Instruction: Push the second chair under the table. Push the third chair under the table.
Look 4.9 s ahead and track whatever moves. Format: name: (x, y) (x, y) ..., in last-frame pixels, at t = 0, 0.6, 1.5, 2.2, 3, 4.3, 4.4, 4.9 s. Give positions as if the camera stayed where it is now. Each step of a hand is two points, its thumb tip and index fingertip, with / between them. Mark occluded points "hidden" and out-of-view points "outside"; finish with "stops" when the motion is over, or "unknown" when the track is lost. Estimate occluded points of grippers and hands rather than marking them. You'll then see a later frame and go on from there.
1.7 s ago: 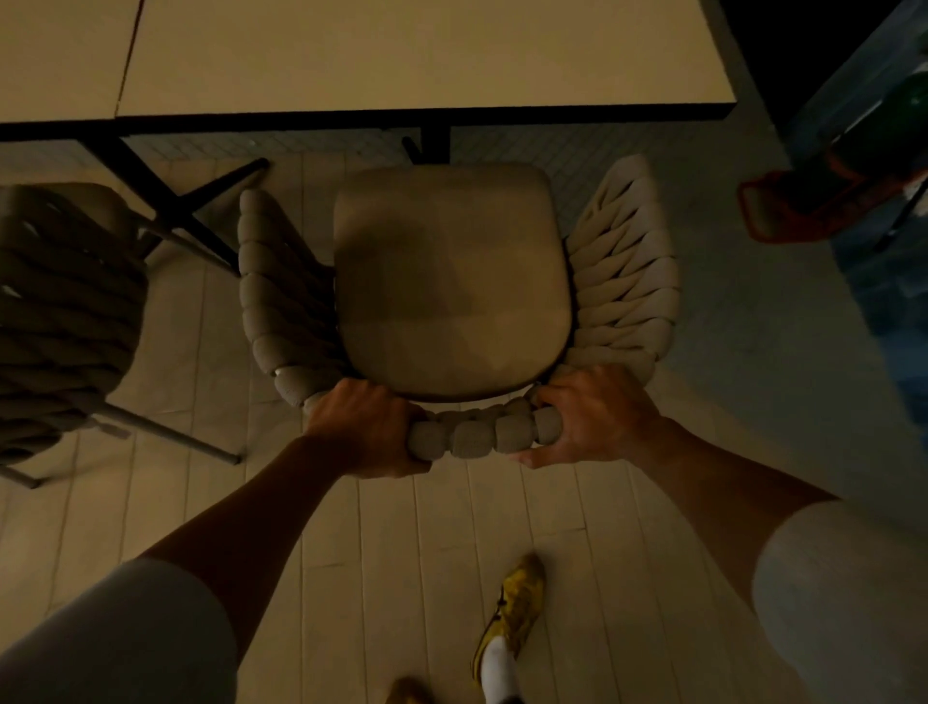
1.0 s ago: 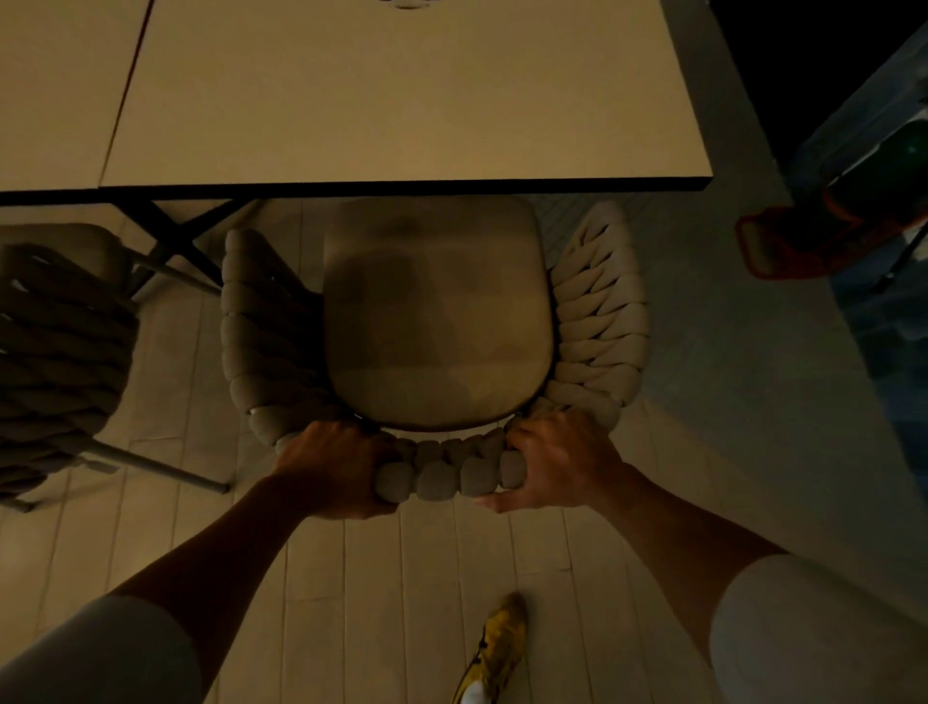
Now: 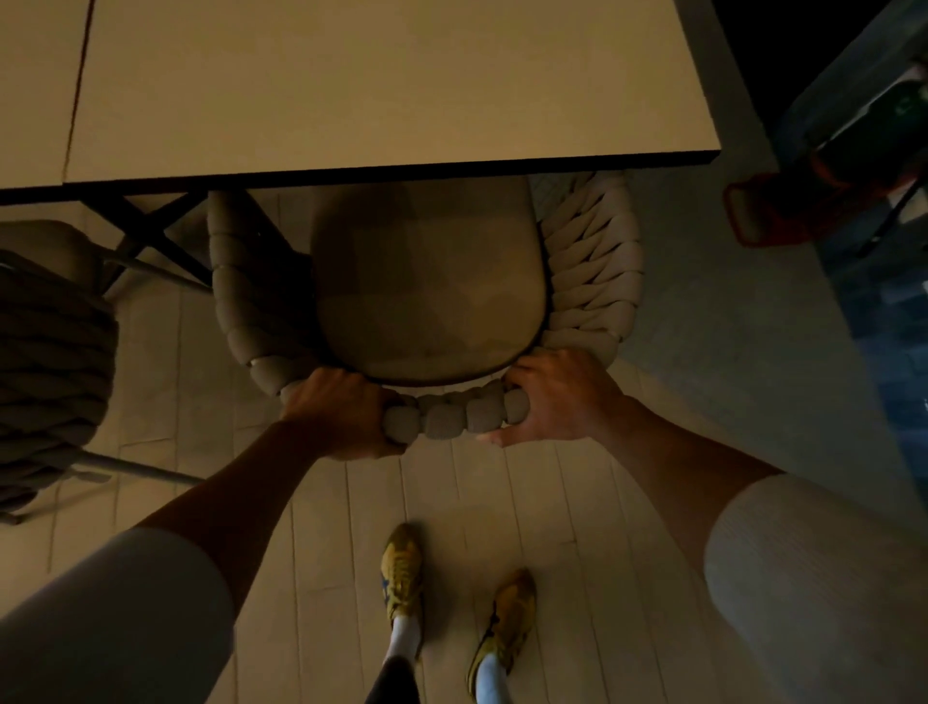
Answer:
left hand: (409, 440)/(405, 403) (396, 483)/(388, 396) (779, 406)/(766, 334) outside/(922, 224) outside outside outside outside
right hand: (486, 436)/(521, 394) (520, 494)/(546, 427) (920, 489)/outside outside outside outside outside outside

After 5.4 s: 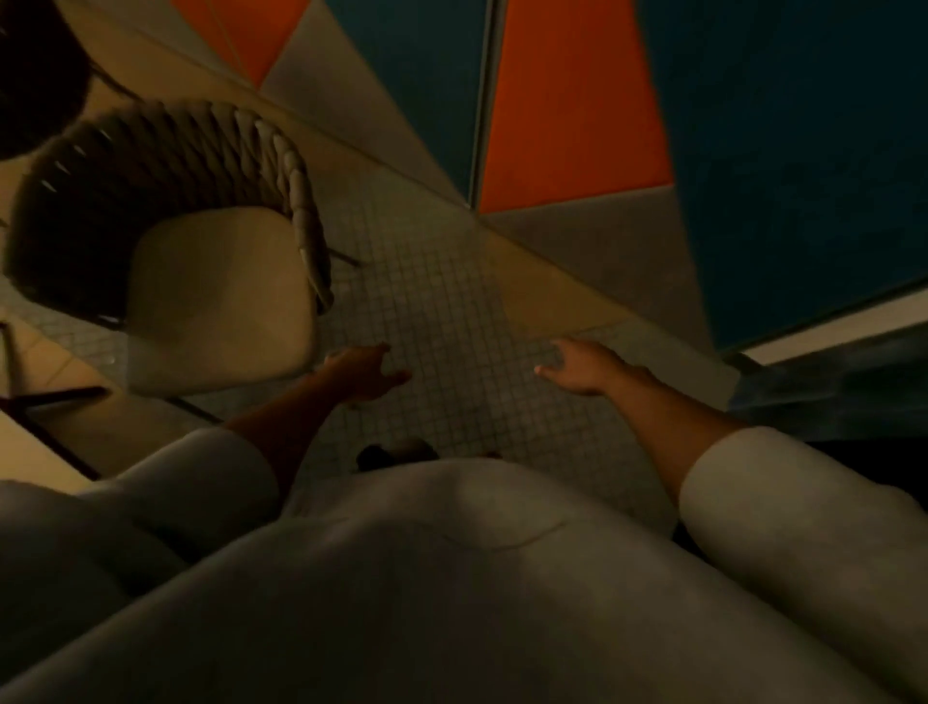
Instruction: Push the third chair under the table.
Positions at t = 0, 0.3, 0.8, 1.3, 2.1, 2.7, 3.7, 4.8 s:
woven grey armchair with beige seat: (196, 261) (196, 261) (196, 261) (196, 261) (196, 261) (198, 241) (214, 259) (284, 301)
left hand: (410, 374)/(384, 344) (420, 322)/(390, 302) (440, 207)/(415, 210) (377, 161)/(353, 175) (326, 123)/(305, 154) (295, 135)/(275, 161) (298, 161)/(276, 172) (405, 248)/(382, 252)
right hand: (531, 369)/(552, 340) (520, 321)/(531, 293) (522, 174)/(530, 159) (423, 109)/(421, 98) (326, 87)/(298, 95) (260, 96)/(231, 117) (250, 108)/(226, 139) (310, 152)/(295, 186)

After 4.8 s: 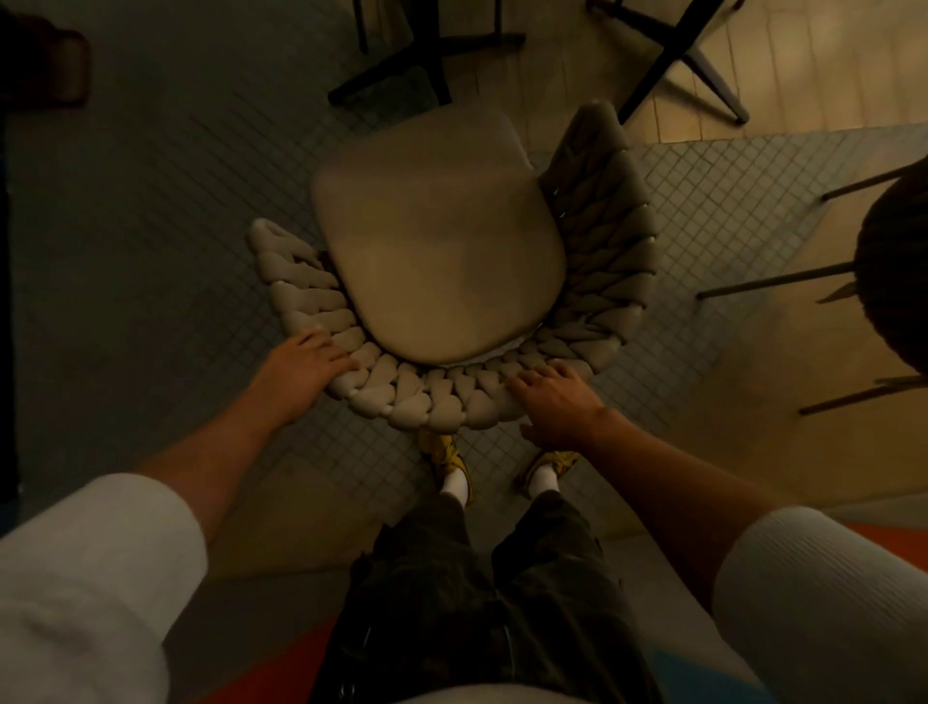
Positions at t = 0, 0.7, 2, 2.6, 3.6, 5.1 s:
woven grey armchair with beige seat: (452, 269) (451, 268) (430, 301) (434, 298) (447, 320) (450, 304)
left hand: (302, 390)/(343, 372) (329, 403)/(356, 358) (298, 397)/(296, 373) (319, 398)/(289, 394) (319, 437)/(260, 400) (427, 478)/(426, 440)
right hand: (520, 425)/(507, 372) (588, 384)/(565, 352) (558, 363)/(558, 353) (586, 330)/(628, 287) (574, 407)/(594, 362) (481, 476)/(495, 432)

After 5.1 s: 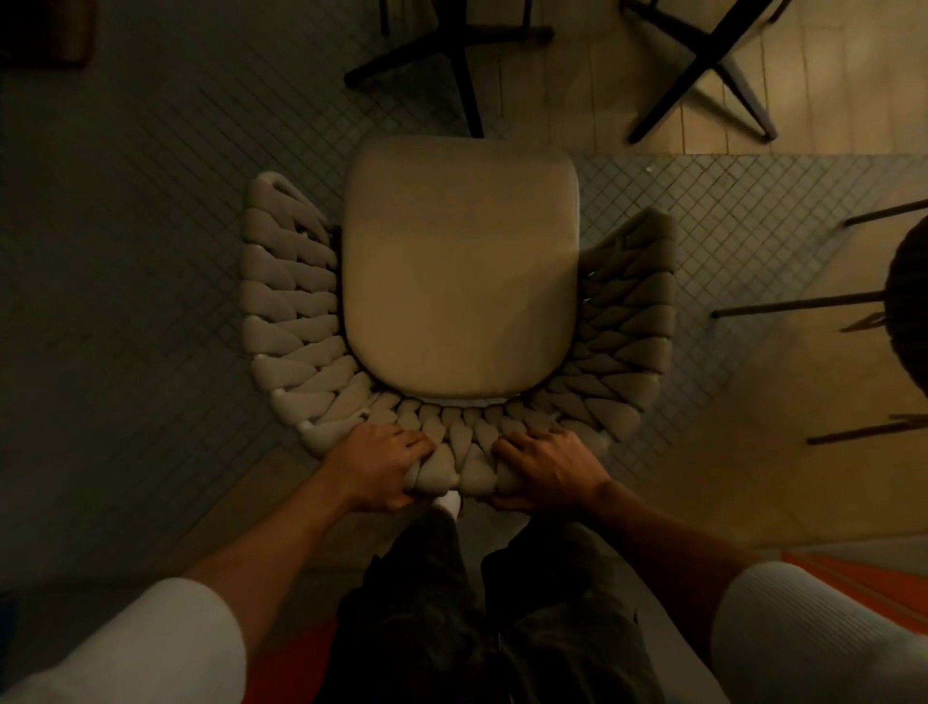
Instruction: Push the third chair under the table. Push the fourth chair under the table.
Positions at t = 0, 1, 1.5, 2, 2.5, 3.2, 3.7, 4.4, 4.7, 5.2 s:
woven grey armchair with beige seat: (460, 305) (464, 235) (460, 185) (459, 138) (459, 130) (460, 82) (456, 64) (441, 63) stops
left hand: (427, 497)/(428, 453) (426, 392)/(434, 349) (427, 319)/(431, 287) (430, 252)/(427, 226) (428, 239)/(426, 215) (427, 173)/(426, 147) (428, 176)/(421, 149) (476, 422)/(466, 398) (557, 396)/(552, 353) (879, 418)/(875, 359)
right hand: (487, 499)/(503, 450) (483, 398)/(506, 358) (480, 320)/(504, 288) (478, 251)/(504, 229) (481, 238)/(505, 216) (482, 170)/(504, 148) (483, 174)/(509, 153) (598, 436)/(608, 433) (723, 467)/(726, 445) outside

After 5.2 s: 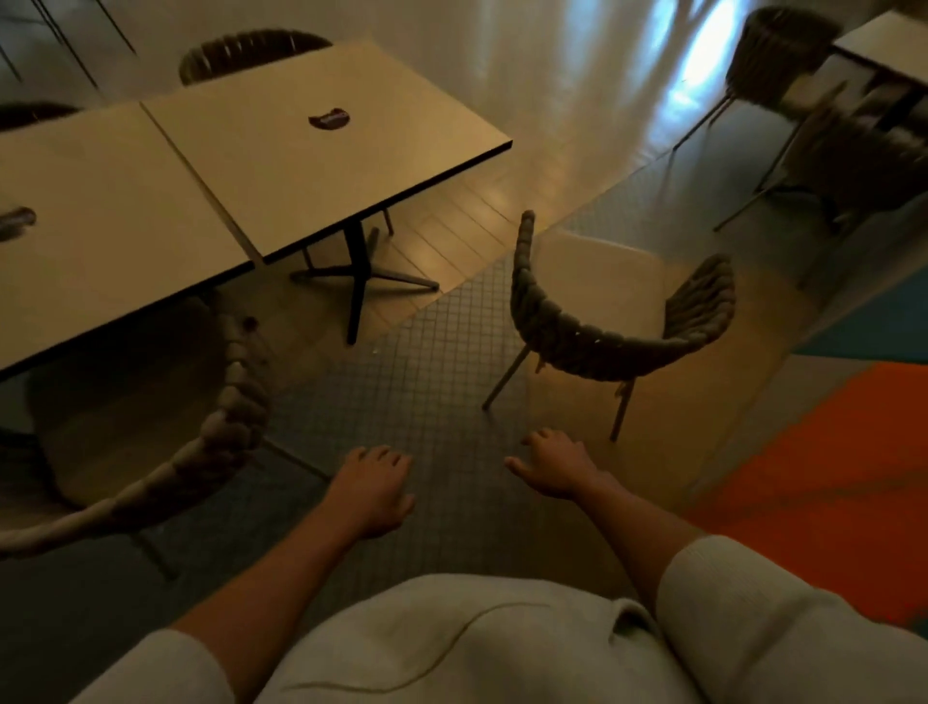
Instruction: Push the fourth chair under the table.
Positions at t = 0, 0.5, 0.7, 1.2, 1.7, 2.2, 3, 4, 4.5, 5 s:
woven grey armchair with beige seat: (606, 302) (606, 302) (606, 302) (606, 302) (600, 303) (591, 314) (588, 319) (550, 353) (516, 367) (488, 388)
left hand: (415, 492)/(409, 453) (497, 420)/(488, 388) (508, 385)/(499, 360) (568, 305)/(550, 296) (582, 280)/(553, 292) (553, 278)/(514, 288) (540, 297)/(520, 290) (529, 369)/(502, 369) (512, 406)/(484, 413) (496, 442)/(469, 457)
right hand: (506, 458)/(524, 441) (577, 425)/(590, 421) (594, 413)/(608, 417) (673, 381)/(685, 399) (712, 319)/(729, 342) (692, 326)/(724, 336) (692, 335)/(724, 336) (670, 342)/(702, 331) (635, 340)/(661, 326) (606, 344)/(623, 326)

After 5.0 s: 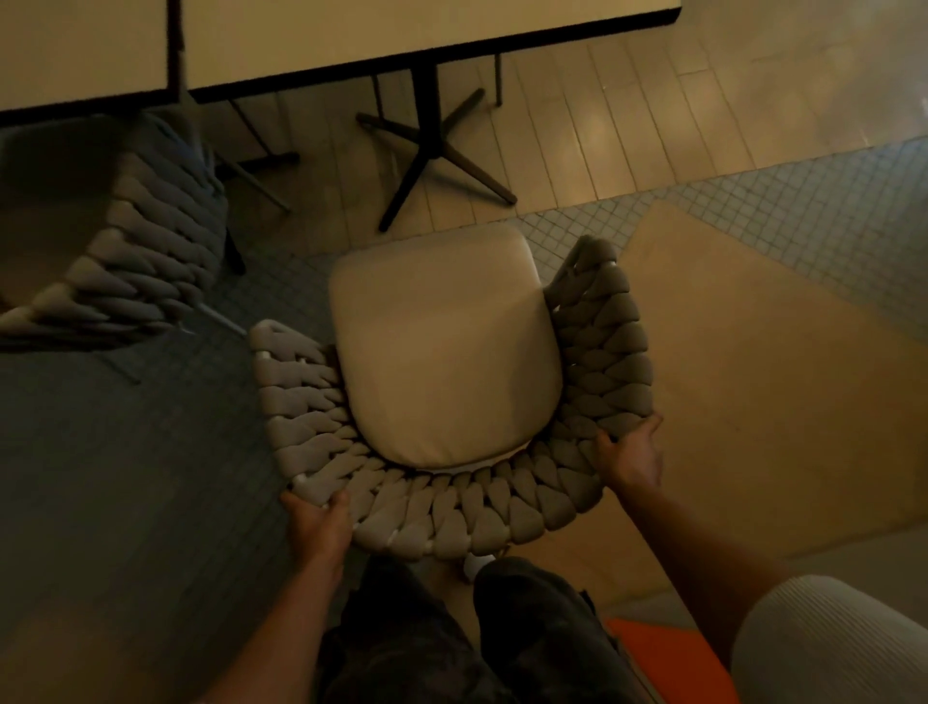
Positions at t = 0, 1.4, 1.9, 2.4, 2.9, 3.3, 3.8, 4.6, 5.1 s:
woven grey armchair with beige seat: (452, 377) (438, 382) (439, 376) (440, 352) (429, 310) (422, 292) (414, 253) (387, 161) (379, 132)
left hand: (345, 492)/(306, 488) (467, 571)/(450, 523) (445, 573)/(449, 514) (431, 536)/(432, 486) (415, 476)/(415, 436) (399, 455)/(406, 412) (384, 409)/(399, 374) (375, 317)/(386, 297) (372, 290)/(380, 273)
right hand: (598, 433)/(646, 418) (522, 548)/(533, 489) (520, 552)/(541, 487) (504, 523)/(531, 464) (484, 462)/(517, 420) (475, 444)/(505, 403) (466, 405)/(496, 369) (444, 311)/(472, 284) (432, 281)/(459, 260)

